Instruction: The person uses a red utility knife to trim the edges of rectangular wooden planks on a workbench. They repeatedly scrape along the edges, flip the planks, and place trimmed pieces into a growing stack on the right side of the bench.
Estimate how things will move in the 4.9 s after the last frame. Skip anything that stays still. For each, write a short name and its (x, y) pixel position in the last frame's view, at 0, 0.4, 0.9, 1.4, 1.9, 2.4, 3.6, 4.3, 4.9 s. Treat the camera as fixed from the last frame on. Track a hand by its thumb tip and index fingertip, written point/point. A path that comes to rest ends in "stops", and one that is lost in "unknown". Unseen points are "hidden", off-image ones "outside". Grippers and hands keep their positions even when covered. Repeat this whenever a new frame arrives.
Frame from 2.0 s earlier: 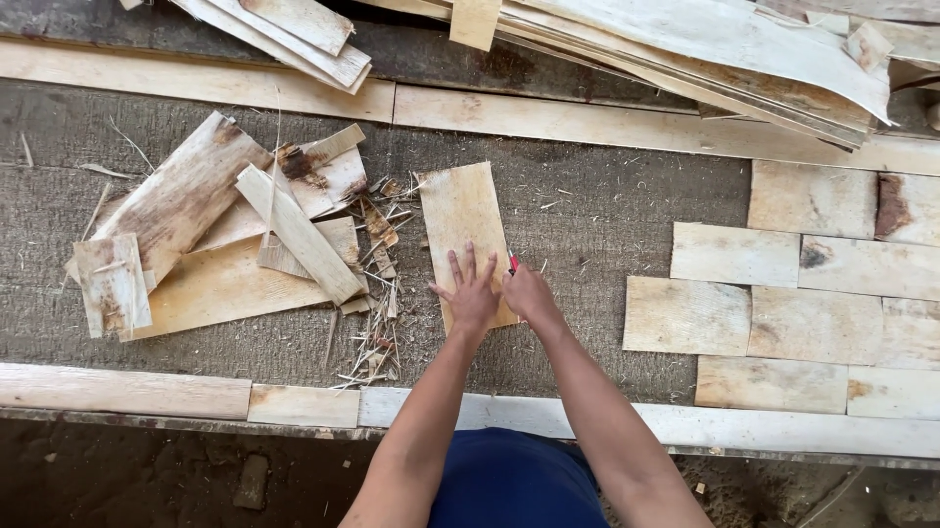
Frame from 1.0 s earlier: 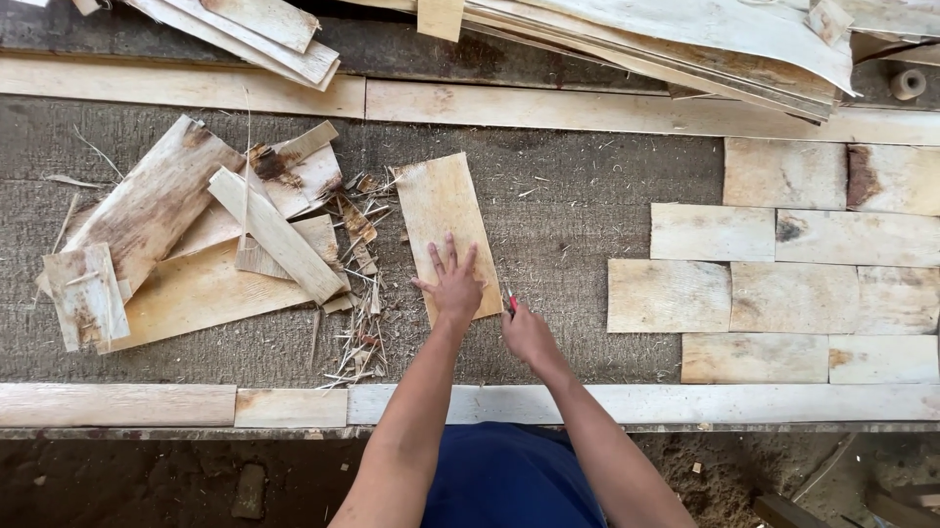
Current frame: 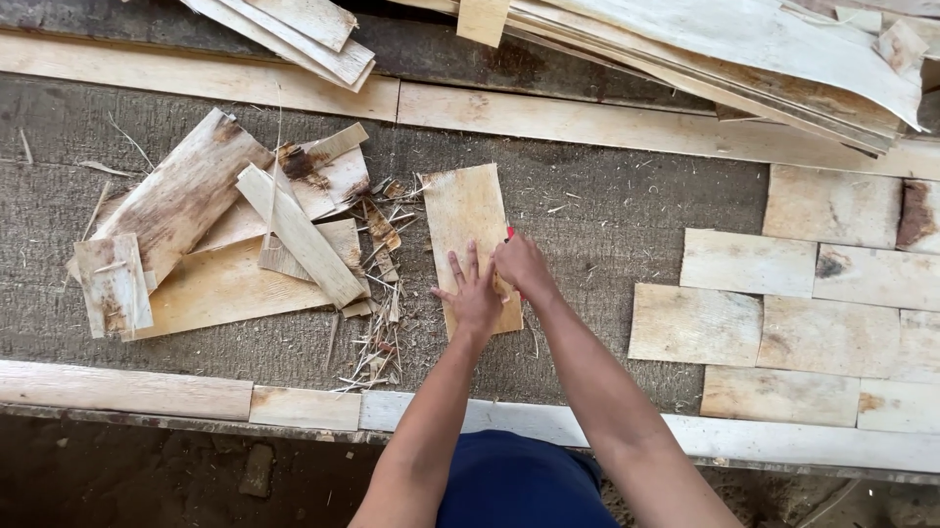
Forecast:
rectangular wooden veneer plank: (470, 246) (470, 246) (470, 246) (470, 246) (470, 246) (470, 246) (479, 271) (499, 316) (496, 296)
red utility knife: (510, 235) (515, 269) (520, 289) (523, 309) (523, 319) (529, 352) (544, 355) (585, 338) (580, 352)
left hand: (507, 300)/(496, 256) (503, 291)/(497, 255) (503, 300)/(496, 255) (504, 299)/(496, 255) (506, 300)/(496, 254) (505, 300)/(495, 255) (437, 306)/(437, 284) (449, 311)/(462, 311) (453, 295)/(457, 286)
right hand: (492, 256)/(504, 261) (497, 286)/(508, 292) (497, 308)/(511, 312) (509, 325)/(519, 328) (513, 332)/(523, 336) (521, 362)/(531, 364) (531, 369)/(535, 360) (547, 347)/(552, 328) (538, 357)/(545, 344)

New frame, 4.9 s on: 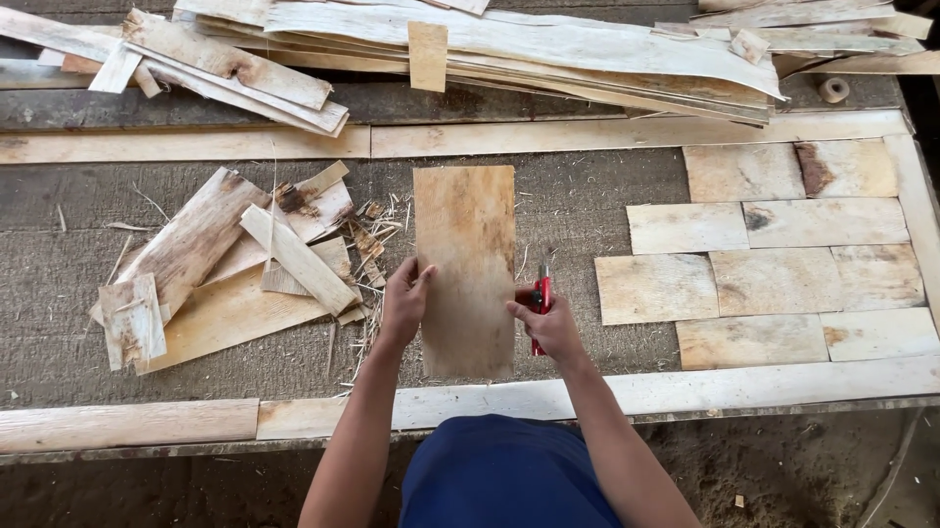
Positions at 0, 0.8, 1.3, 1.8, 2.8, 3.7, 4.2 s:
rectangular wooden veneer plank: (466, 270) (617, 268) (621, 270) (600, 260) (512, 284) (564, 268) (536, 271)
red utility knife: (542, 298) (661, 325) (673, 317) (657, 293) (574, 302) (618, 296) (591, 291)
thin curved wood sliver: (523, 261) (517, 273) (519, 281) (497, 273) hidden (458, 246) (456, 257)
left hand: (428, 272)/(431, 266) (502, 300)/(488, 289) (495, 298)/(490, 299) (488, 296)/(473, 301) (364, 310)/(339, 304) (471, 280)/(461, 278) (459, 273)/(456, 281)
right hand: (507, 307)/(512, 299) (635, 310)/(641, 307) (646, 303)/(651, 302) (629, 288)/(633, 285) (550, 303)/(552, 297) (594, 291)/(600, 288) (567, 291)/(572, 287)

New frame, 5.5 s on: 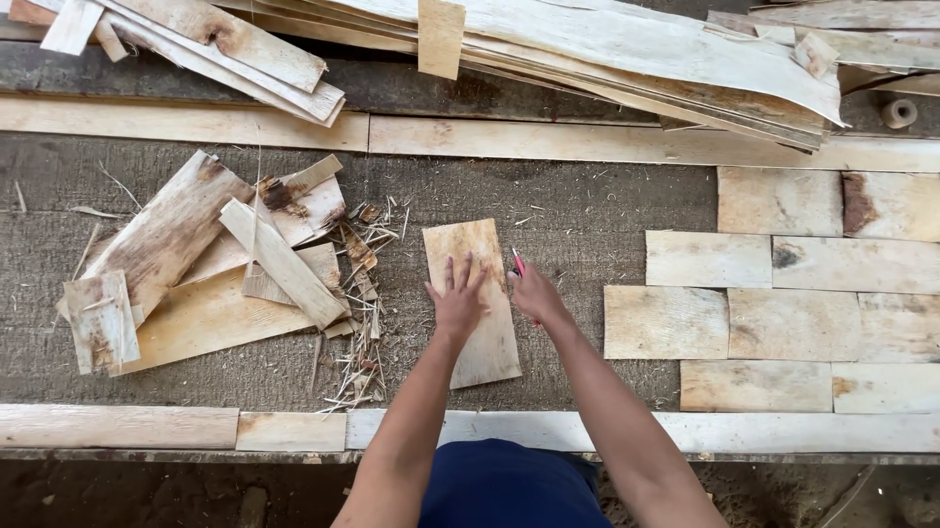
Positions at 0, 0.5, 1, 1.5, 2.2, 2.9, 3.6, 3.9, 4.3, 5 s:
red utility knife: (520, 268) (500, 241) (500, 241) (503, 260) (510, 298) (512, 257) (503, 256) (506, 274) (510, 298) (522, 335)
left hand: (489, 311)/(489, 268) (490, 308)/(488, 265) (490, 308)/(489, 267) (490, 309)/(489, 266) (487, 308)/(489, 265) (489, 310)/(488, 266) (490, 311)/(488, 266) (486, 311)/(488, 266) (486, 309)/(487, 267) (483, 311)/(459, 269)
right hand: (504, 280)/(514, 285) (485, 252)/(500, 257) (485, 257)/(496, 261) (488, 279)/(500, 285) (495, 314)/(505, 321) (496, 272)/(507, 284) (491, 271)/(496, 284) (494, 289)/(501, 302) (498, 312)/(506, 322) (512, 341)/(514, 354)

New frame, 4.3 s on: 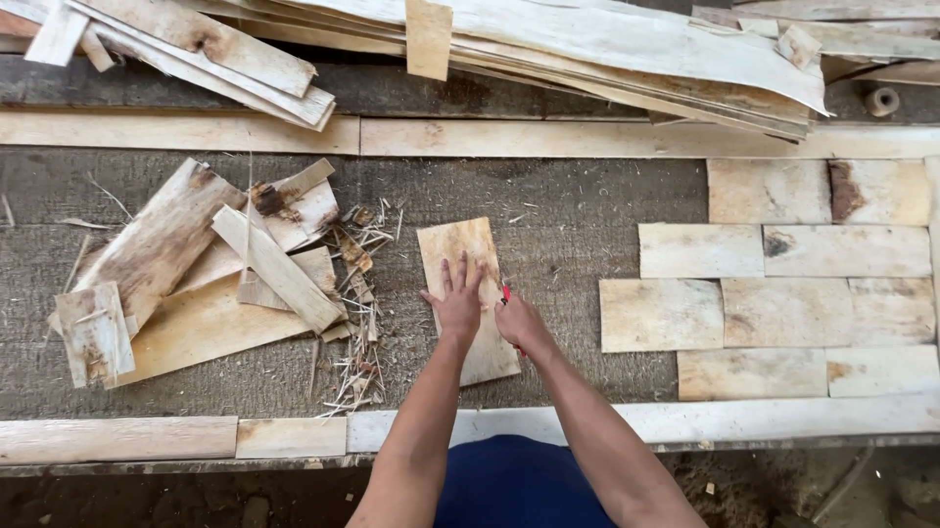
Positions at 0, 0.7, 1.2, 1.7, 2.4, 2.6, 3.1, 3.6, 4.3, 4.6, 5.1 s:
rectangular wooden veneer plank: (468, 301) (468, 306) (444, 296) (459, 317) (480, 313) (491, 312) (525, 323) (482, 314) (549, 272) (613, 265) (643, 219)
red utility knife: (507, 296) (520, 331) (531, 347) (541, 378) stops
left hand: (483, 308)/(483, 266) (481, 310)/(455, 269) (421, 281)/(411, 271) (420, 296)/(419, 278) (436, 301)/(430, 290) (449, 302)/(442, 292) (472, 308)/(465, 298) (433, 314)/(426, 305) (514, 292)/(490, 282) (547, 286)/(501, 268) (590, 253)/(566, 229)
right hand: (495, 310)/(503, 320) (510, 338)/(513, 352) (521, 358)/(532, 347) (506, 326)/(510, 316) (614, 306)/(605, 311) (623, 310)/(602, 323) (601, 317)/(594, 321) (665, 293)/(657, 293) (626, 300)/(622, 285) (689, 274)/(687, 260) (713, 223)/(717, 207)

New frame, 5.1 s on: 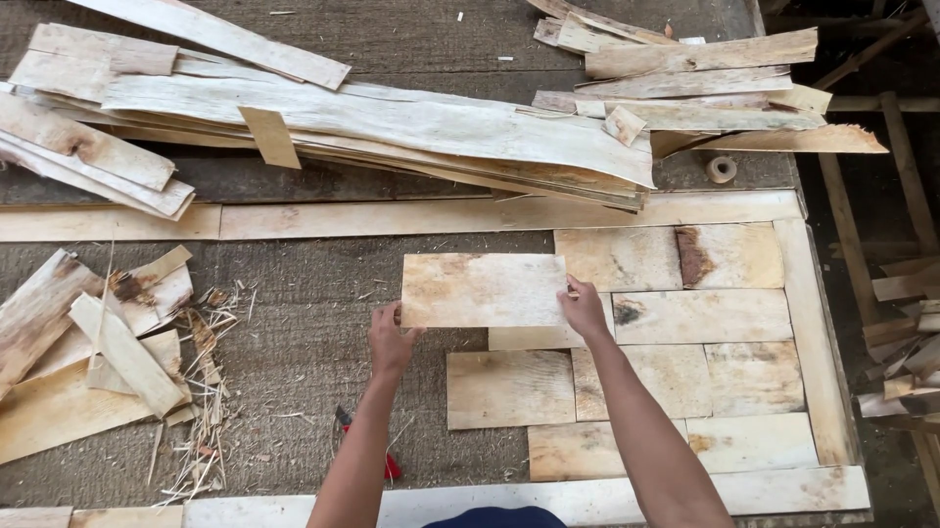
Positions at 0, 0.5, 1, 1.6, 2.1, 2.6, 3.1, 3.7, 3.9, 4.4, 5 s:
rectangular wooden veneer plank: (485, 290) (484, 267) (475, 253) (483, 275) (480, 264) (479, 262) (479, 264) (481, 259) (481, 259) (480, 260) (469, 271)
left hand: (422, 328)/(399, 304) (433, 313)/(407, 288) (409, 285)/(384, 269) (423, 298)/(397, 288) (433, 304)/(401, 276) (432, 304)/(404, 279) (423, 305)/(404, 283) (422, 300)/(406, 280) (420, 297)/(405, 278) (420, 296)/(406, 280) (414, 324)/(404, 311)
right hand: (557, 292)/(566, 275) (551, 270)/(560, 256) (561, 244)/(558, 242) (565, 262)/(564, 260) (554, 264)/(557, 253) (554, 280)/(558, 268) (553, 298)/(555, 284) (555, 292)/(558, 280) (555, 291)/(558, 279) (554, 291)/(557, 281) (558, 276)/(565, 265)

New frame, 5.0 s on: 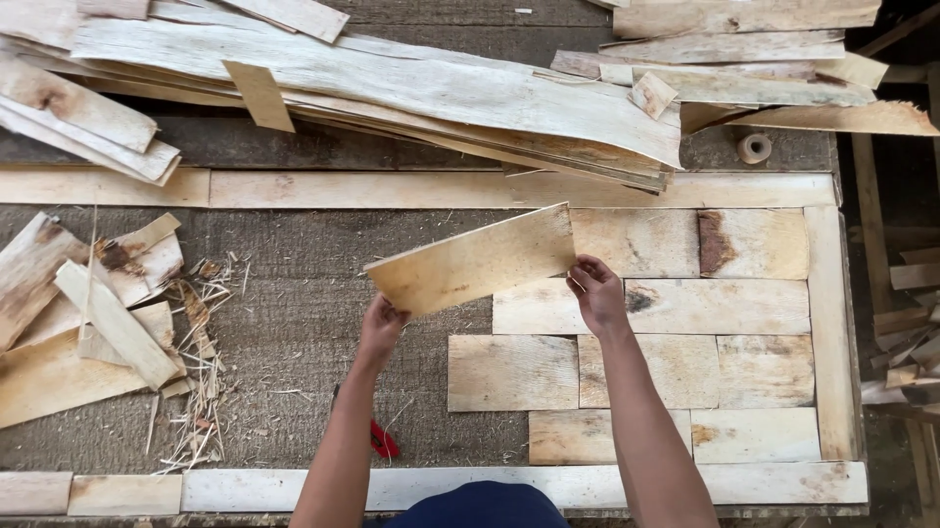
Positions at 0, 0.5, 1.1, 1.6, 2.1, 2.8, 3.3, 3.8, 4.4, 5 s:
rectangular wooden veneer plank: (474, 261) (447, 300) (321, 406) (279, 379) (297, 367) (267, 379) stops
red utility knife: (379, 437) (379, 437) (368, 432) (361, 428) (380, 414) (329, 338) (301, 311) (309, 310) (313, 316) (311, 353)
left hand: (415, 314)/(405, 300) (430, 415)/(422, 375) (280, 401)/(299, 385) (236, 378)/(250, 375) (261, 367)/(270, 361) (294, 388)/(294, 342) (299, 387)/(297, 340) (288, 381)/(280, 336) (288, 381)/(279, 337) (295, 379)/(285, 332)
right hand: (569, 269)/(577, 257) (491, 317)/(482, 309) (368, 384)/(359, 385) (342, 440)/(362, 425) (353, 432)/(365, 430) (300, 354)/(319, 354) (271, 333)/(300, 331) (278, 329)/(306, 323) (287, 335)/(311, 332) (278, 377)/(302, 374)

